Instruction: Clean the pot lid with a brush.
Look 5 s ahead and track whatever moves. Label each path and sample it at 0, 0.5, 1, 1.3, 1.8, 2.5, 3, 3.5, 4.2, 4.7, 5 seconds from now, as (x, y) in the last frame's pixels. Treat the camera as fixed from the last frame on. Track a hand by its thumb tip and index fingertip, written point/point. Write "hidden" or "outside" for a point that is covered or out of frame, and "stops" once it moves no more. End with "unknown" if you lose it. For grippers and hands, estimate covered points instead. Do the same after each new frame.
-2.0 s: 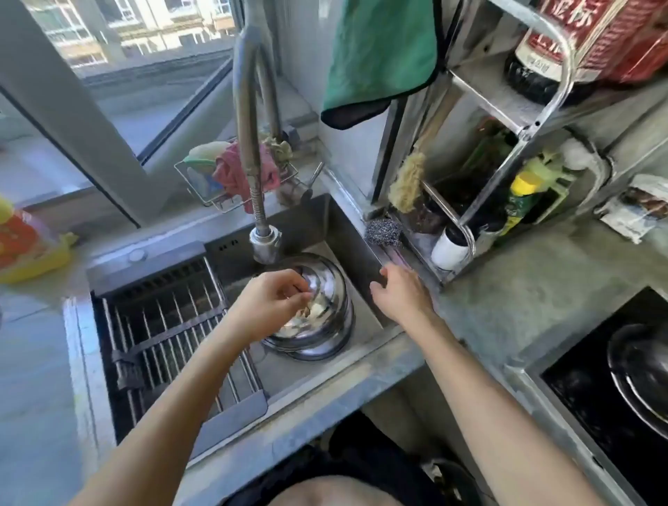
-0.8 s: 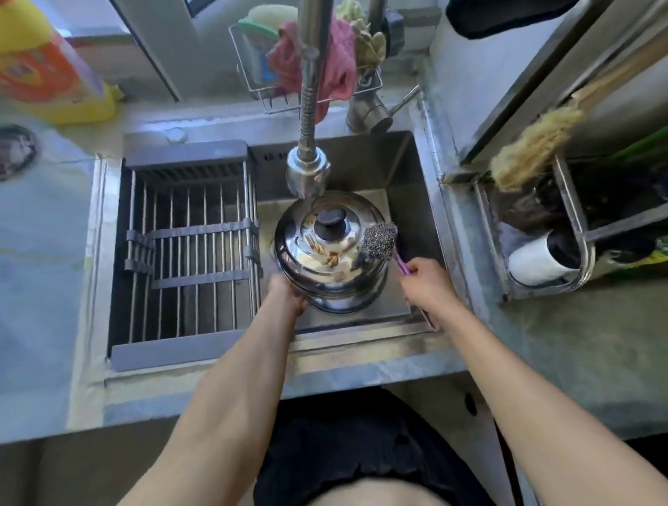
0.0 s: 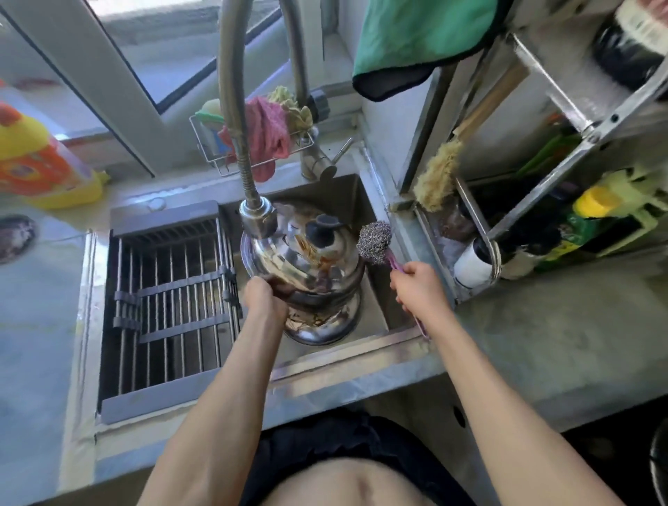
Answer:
steel pot lid with black knob: (305, 250) (249, 269) (268, 267) (275, 263) (281, 266) (276, 273) (283, 282) (280, 283) (280, 286) (265, 294) (263, 297)
steel wool brush with pink handle: (385, 254) (340, 233) (323, 208) (321, 198) (322, 201) (315, 201) (290, 238) (293, 238) (304, 225) (281, 261) (284, 256)
left hand: (270, 285)/(272, 278) (199, 275)/(209, 272) (197, 264)/(209, 263) (206, 254)/(226, 258) (219, 268)/(234, 264) (213, 275)/(228, 275) (224, 262)/(245, 278) (223, 264)/(245, 281) (226, 271)/(246, 285) (209, 293)/(237, 304) (206, 299)/(239, 309)
right hand: (392, 272)/(389, 284) (355, 227)/(367, 230) (327, 196)/(336, 149) (316, 191)/(338, 153) (321, 179)/(339, 154) (322, 200)/(334, 155) (312, 239)/(308, 244) (318, 242)/(312, 241) (331, 233)/(327, 235) (305, 276)/(291, 280) (303, 272)/(289, 275)

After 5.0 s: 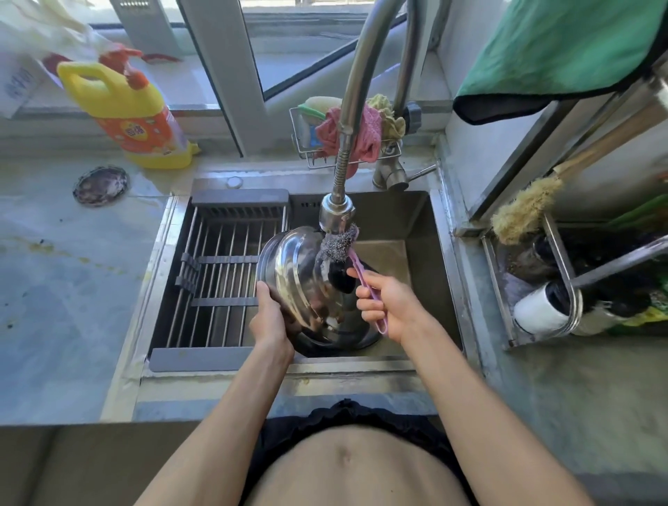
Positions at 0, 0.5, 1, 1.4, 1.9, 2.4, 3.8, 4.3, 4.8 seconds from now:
steel pot lid with black knob: (315, 291) (317, 292) (318, 291) (321, 293) (334, 288) (332, 284) (325, 255) (336, 279) (340, 278)
steel wool brush with pink handle: (350, 256) (354, 262) (347, 265) (332, 268) (352, 240) (357, 234) (359, 279) (356, 247) (362, 234)
left hand: (266, 280)/(292, 296) (267, 279)/(294, 295) (268, 281)/(295, 298) (275, 281)/(296, 301) (288, 274)/(303, 292) (281, 265)/(295, 280) (283, 247)/(303, 263) (293, 254)/(306, 270) (296, 250)/(306, 267)
right hand: (361, 276)/(348, 275) (368, 286)/(352, 286) (363, 289)/(347, 289) (354, 279)/(343, 284) (371, 246)/(367, 247) (377, 246)/(373, 249) (384, 299)/(378, 296) (384, 260)/(378, 256) (386, 244)/(378, 242)

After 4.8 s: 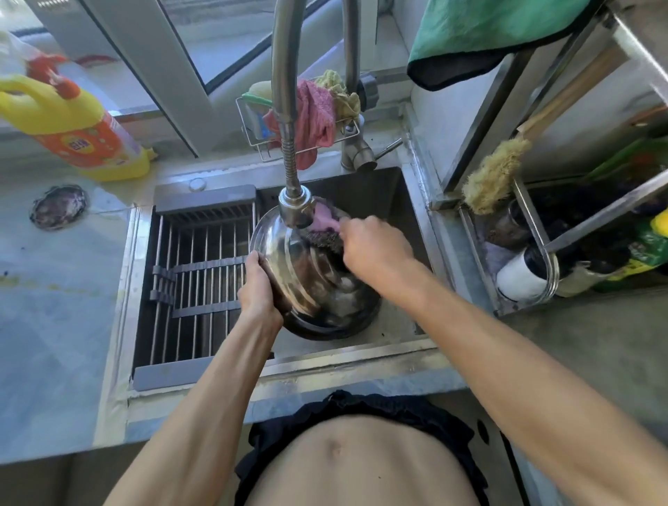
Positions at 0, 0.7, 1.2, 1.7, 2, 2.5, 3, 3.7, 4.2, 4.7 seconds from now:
steel pot lid with black knob: (315, 271) (317, 271) (296, 240) (319, 247) (314, 264) (328, 280) (325, 284) (321, 281) (314, 278) (301, 257)
steel wool brush with pink handle: (328, 224) (355, 204) (350, 266) (320, 261) (322, 249) (330, 219) (325, 224) (338, 212) (355, 220) (349, 275)
left hand: (265, 250)/(279, 264) (263, 251)/(281, 262) (247, 240)/(275, 245) (271, 240)/(293, 258) (269, 240)/(290, 264) (280, 251)/(298, 270) (274, 259)/(293, 277) (265, 270)/(290, 281) (250, 274)/(281, 275) (247, 254)/(278, 263)
right hand: (353, 232)/(346, 230) (379, 212)/(376, 216) (370, 284)/(364, 275) (356, 283)/(346, 269) (355, 266)/(347, 260) (359, 226)/(353, 223) (353, 233)/(345, 229) (360, 222)/(357, 221) (377, 230)/(376, 230) (372, 289)/(367, 286)

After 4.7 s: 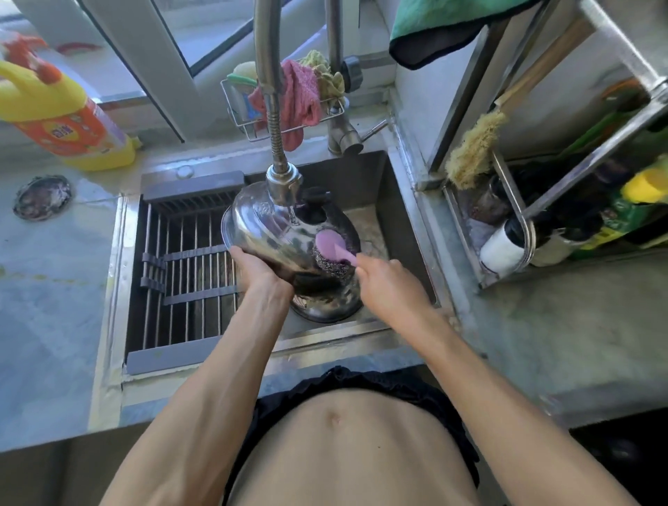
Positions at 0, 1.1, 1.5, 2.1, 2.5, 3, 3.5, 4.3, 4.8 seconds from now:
steel pot lid with black knob: (291, 238) (311, 250) (308, 259) (321, 266) (307, 278) (307, 275) (302, 274) (295, 276) (291, 276)
steel wool brush with pink handle: (338, 251) (345, 196) (338, 199) (325, 199) (308, 227) (298, 215) (303, 217) (297, 214) (297, 215)
left hand: (237, 235)/(269, 244) (267, 217)/(286, 246) (264, 227)/(275, 250) (288, 241)/(303, 226) (271, 260)/(286, 250) (259, 261)/(270, 253) (270, 250)/(275, 253) (267, 253)/(273, 257) (277, 266)/(277, 270)
right hand: (361, 264)/(356, 263) (366, 208)/(359, 220) (368, 206)/(352, 208) (362, 199)/(342, 198) (340, 227)/(326, 230) (327, 210)/(321, 214) (336, 215)/(326, 220) (327, 213)/(316, 212) (330, 216)/(320, 217)

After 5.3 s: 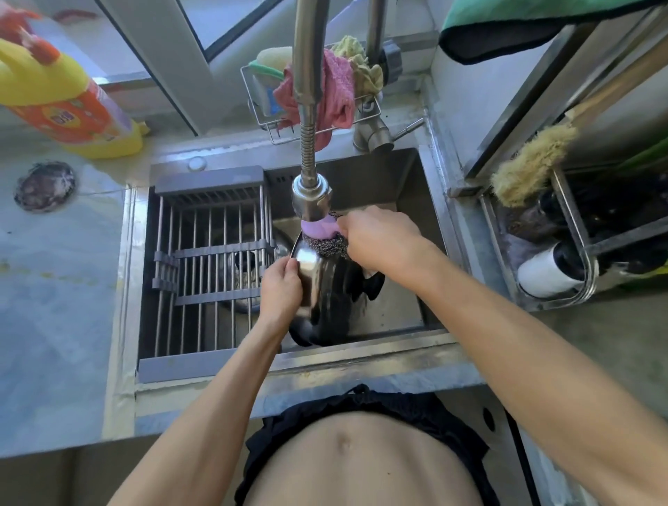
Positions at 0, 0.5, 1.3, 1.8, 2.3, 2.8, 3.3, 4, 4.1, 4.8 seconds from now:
steel wool brush with pink handle: (327, 230) (317, 227) (343, 222) (334, 224) (326, 227) (354, 219) (327, 226) (351, 219) (336, 224) (354, 223)
left hand: (291, 263)/(299, 278) (284, 263)/(302, 248) (289, 262)/(302, 260) (287, 267)/(290, 259) (296, 254)/(307, 246) (288, 270)/(296, 267) (296, 256)/(301, 254) (284, 276)/(299, 267) (298, 253)/(307, 250) (283, 273)/(302, 267)
right hand: (365, 234)/(348, 231) (348, 226)/(338, 227) (370, 220)/(365, 221) (363, 224)/(357, 223) (354, 228)/(350, 223) (375, 221)/(372, 218) (360, 228)/(353, 223) (375, 223)/(371, 216) (366, 230)/(361, 224) (380, 228)/(378, 225)

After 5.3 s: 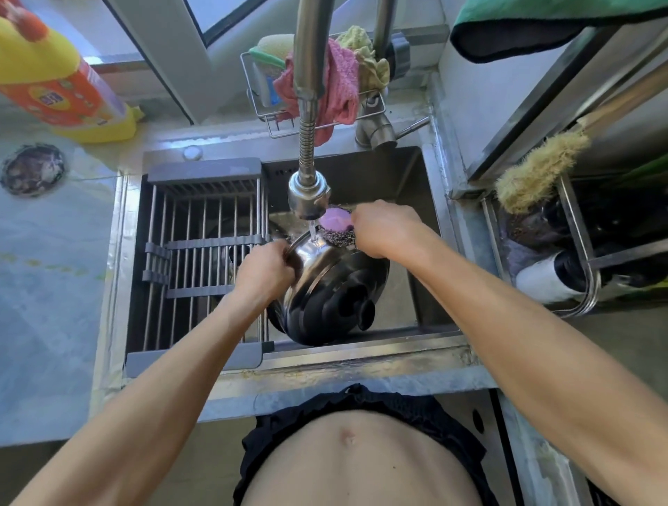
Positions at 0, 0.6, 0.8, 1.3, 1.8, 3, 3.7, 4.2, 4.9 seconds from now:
steel wool brush with pink handle: (339, 223) (319, 231) (344, 218) (348, 221) (320, 227) (308, 240) (327, 240) (372, 224) (353, 229)
left hand: (285, 264)/(295, 261) (298, 244)/(303, 245) (264, 285)/(282, 287) (272, 280)/(291, 280) (273, 280)/(287, 278) (273, 291)/(289, 279) (297, 226)/(301, 265) (285, 237)/(291, 268) (304, 227)/(310, 257)
right hand: (371, 231)/(361, 226) (350, 242)/(327, 229) (370, 223)/(364, 220) (376, 230)/(373, 224) (349, 233)/(341, 227) (343, 246)/(334, 241) (365, 251)/(352, 245) (398, 232)/(393, 234) (378, 239)/(365, 232)

